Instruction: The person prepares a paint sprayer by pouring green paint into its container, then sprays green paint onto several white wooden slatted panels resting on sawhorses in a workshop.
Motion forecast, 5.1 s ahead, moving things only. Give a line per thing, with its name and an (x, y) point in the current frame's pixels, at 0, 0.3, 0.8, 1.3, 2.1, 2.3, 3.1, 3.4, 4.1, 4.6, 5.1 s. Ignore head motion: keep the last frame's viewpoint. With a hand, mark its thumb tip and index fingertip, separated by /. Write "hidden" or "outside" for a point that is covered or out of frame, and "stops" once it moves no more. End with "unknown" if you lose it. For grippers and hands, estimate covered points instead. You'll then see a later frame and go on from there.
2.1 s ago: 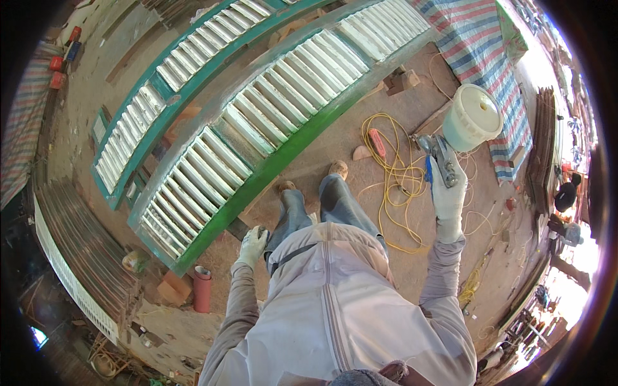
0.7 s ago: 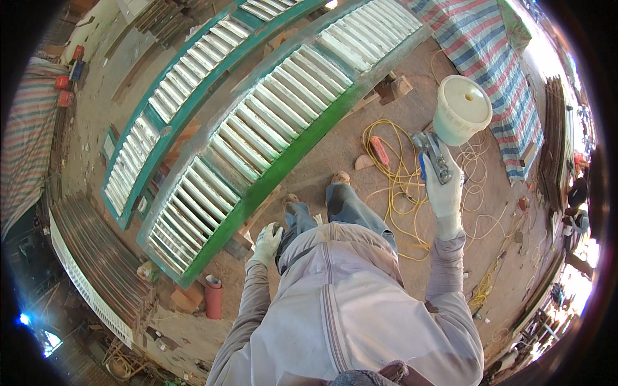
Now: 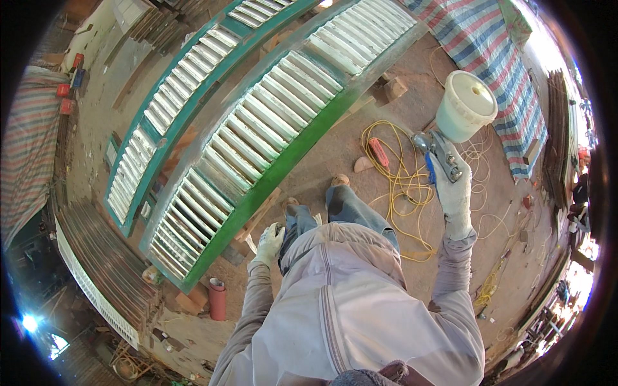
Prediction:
paint spray gun with white cup: (450, 133) (447, 126) (439, 112) (450, 110) (486, 78) (476, 75) (485, 69) (479, 77) (499, 51) (483, 46) (495, 37)
left hand: (284, 229)/(277, 223) (291, 228)/(286, 223) (296, 220)/(291, 216) (284, 206)/(282, 206) (313, 193)/(313, 195) (322, 191)/(321, 193) (302, 187)/(302, 189) (311, 188)/(311, 190) (342, 163)/(341, 165) (343, 147)/(341, 151) (349, 151)/(347, 155)
right hand: (430, 157)/(434, 136) (426, 154)/(430, 132) (424, 138)/(424, 118) (432, 134)/(433, 116) (473, 94)/(473, 80) (468, 95)/(466, 80) (470, 83)/(470, 70) (470, 94)/(466, 78) (490, 66)/(487, 56) (480, 61)/(475, 51) (486, 47)/(485, 40)

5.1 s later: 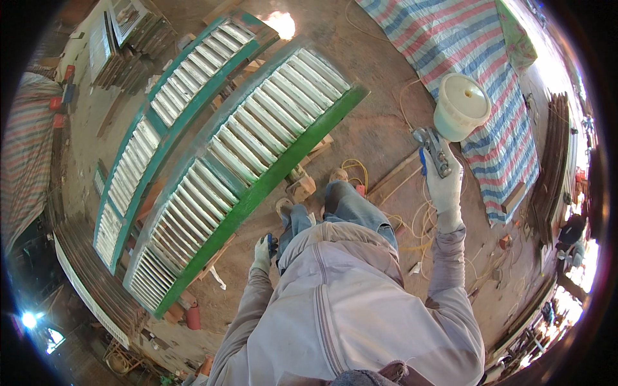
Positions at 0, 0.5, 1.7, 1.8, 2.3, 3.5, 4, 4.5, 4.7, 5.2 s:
paint spray gun with white cup: (449, 131) (413, 147) (450, 147) (452, 143) (446, 170) (436, 187) (439, 199) (370, 243) (350, 251) (342, 283)
left hand: (268, 233)/(270, 233) (272, 231)/(274, 230) (275, 227)/(276, 227) (275, 225)/(276, 226) (276, 229)/(277, 231) (265, 235)/(265, 234) (305, 231)/(310, 228) (351, 232)/(366, 232) (328, 240)/(343, 240) (324, 273)/(333, 273)
right hand: (423, 153)/(428, 136) (399, 177)/(397, 156) (435, 165)/(436, 146) (435, 163)/(436, 145) (430, 187)/(432, 170) (417, 198)/(423, 184) (419, 213)/(426, 200) (359, 286)/(369, 269) (356, 295)/(361, 285) (363, 314)/(362, 308)

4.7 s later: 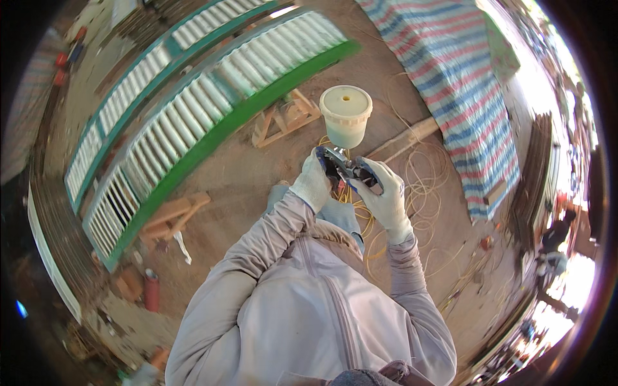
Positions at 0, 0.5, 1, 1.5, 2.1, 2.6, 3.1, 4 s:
paint spray gun with white cup: (345, 141) (335, 179) (317, 214) (272, 253) (279, 209) (304, 194) (308, 203) (357, 185)
left hand: (319, 145)/(335, 146) (313, 184)/(322, 183) (300, 219)/(308, 214) (268, 251)/(275, 250) (243, 273)/(244, 267) (275, 287)/(277, 285) (270, 288)/(272, 287) (268, 283)/(270, 281)
right hand: (354, 180)/(361, 161) (363, 216)/(362, 200) (345, 249)/(346, 238) (288, 289)/(283, 272) (268, 231)/(266, 215) (287, 216)/(290, 201) (290, 224)/(294, 212) (333, 197)/(341, 183)

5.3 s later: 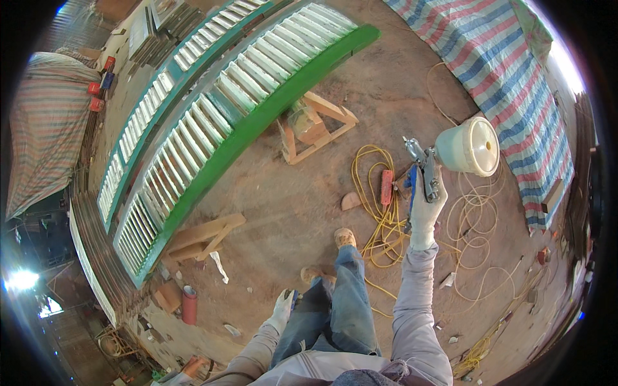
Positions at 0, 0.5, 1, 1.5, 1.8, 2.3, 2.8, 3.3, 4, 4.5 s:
paint spray gun with white cup: (444, 156) (449, 143) (472, 104) (441, 140) (396, 170) (265, 275) (254, 305) (213, 306) (202, 313) (172, 326)
left hand: (293, 291)/(295, 291) (294, 283)/(295, 283) (289, 280)/(290, 281) (295, 278)/(297, 280) (296, 287)/(300, 288) (271, 321)/(274, 319) (248, 345)/(251, 344) (253, 340)/(256, 338) (244, 345)/(248, 344) (226, 352)/(229, 350)
right hand: (418, 171)/(427, 154) (421, 163)/(428, 145) (447, 116)/(452, 104) (420, 166)/(424, 146) (374, 196)/(377, 174) (261, 296)/(256, 280) (249, 314)/(246, 301) (217, 326)/(212, 312) (205, 323)/(200, 312) (180, 337)/(174, 326)

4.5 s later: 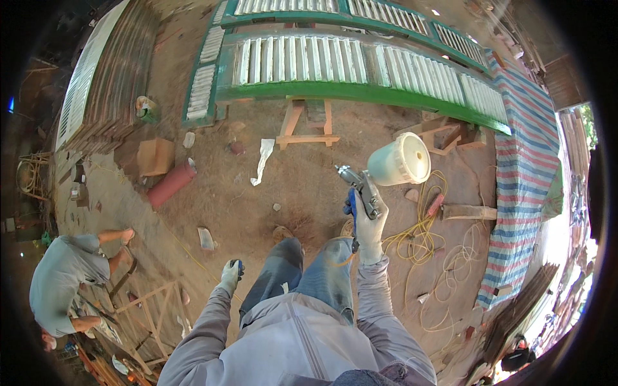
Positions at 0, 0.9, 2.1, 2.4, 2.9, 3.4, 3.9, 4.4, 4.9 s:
paint spray gun with white cup: (380, 172) (348, 186) (299, 171) (302, 181) (323, 179) (293, 123) (396, 107) (275, 67) (395, 77)
left hand: (238, 260)/(240, 260) (231, 256)/(232, 256) (227, 261)/(230, 261) (229, 259)/(232, 259) (230, 259)/(232, 259) (229, 250)/(232, 251) (224, 252)/(225, 254) (210, 200)/(213, 202) (191, 205)/(192, 207)
right hand: (354, 193)/(362, 174) (324, 207)/(333, 188) (273, 193)/(283, 174) (275, 203)/(284, 186) (290, 199)/(301, 182) (270, 147)/(276, 128) (363, 127)/(370, 116) (258, 96)/(265, 81) (368, 97)/(376, 89)

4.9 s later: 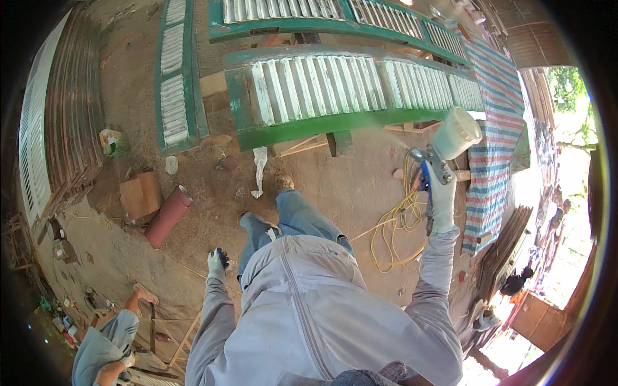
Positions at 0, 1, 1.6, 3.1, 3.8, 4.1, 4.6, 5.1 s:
paint spray gun with white cup: (444, 147) (288, 106) (274, 144) (186, 107) (192, 202) (187, 131) (196, 204) (183, 205)
left hand: (218, 248)/(220, 249) (158, 210)/(162, 214) (171, 178)/(175, 179) (158, 114)/(158, 119) (158, 110)/(157, 114) (160, 108)/(159, 112) (154, 110)/(155, 113) (161, 108)/(162, 113)
right hand: (423, 164)/(425, 151) (254, 138)/(270, 121) (235, 164)/(259, 146) (159, 110)/(183, 105) (170, 183)/(194, 182) (159, 133)/(185, 127) (171, 188)/(194, 190) (158, 188)/(182, 190)

